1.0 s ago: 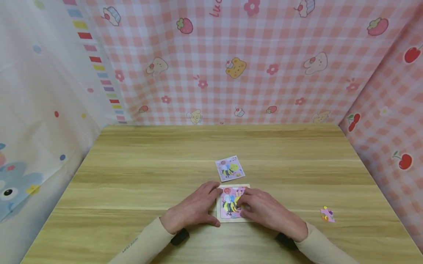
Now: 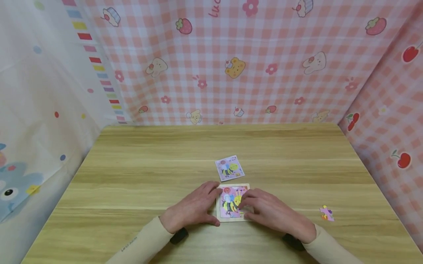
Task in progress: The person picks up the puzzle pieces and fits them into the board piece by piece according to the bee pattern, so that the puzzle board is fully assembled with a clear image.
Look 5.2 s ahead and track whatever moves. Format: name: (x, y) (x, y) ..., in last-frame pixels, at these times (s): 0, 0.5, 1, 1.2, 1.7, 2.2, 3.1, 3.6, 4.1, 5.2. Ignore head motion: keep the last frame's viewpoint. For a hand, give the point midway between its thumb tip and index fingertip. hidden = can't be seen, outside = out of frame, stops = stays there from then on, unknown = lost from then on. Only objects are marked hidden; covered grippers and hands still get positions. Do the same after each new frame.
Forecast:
left hand: (220, 203) (224, 210) (227, 217) unknown
right hand: (240, 209) (240, 210) (239, 210) (240, 210) (239, 211) (239, 212) (237, 208) (236, 208) (234, 210) (260, 197)

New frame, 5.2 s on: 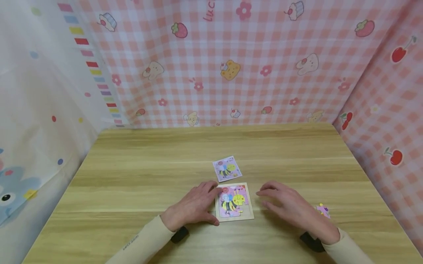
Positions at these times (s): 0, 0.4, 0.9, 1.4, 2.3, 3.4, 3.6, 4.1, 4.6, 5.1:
pink corner puzzle piece with orange honey pot: (323, 210) (323, 210) (323, 210) (323, 210) (324, 209) (291, 204) (283, 206) (264, 207) (252, 208) (247, 210)
right hand: (257, 196) (273, 197) (293, 196) (307, 200) (315, 206) (287, 197) (279, 199) (260, 199) (249, 200) (245, 201)

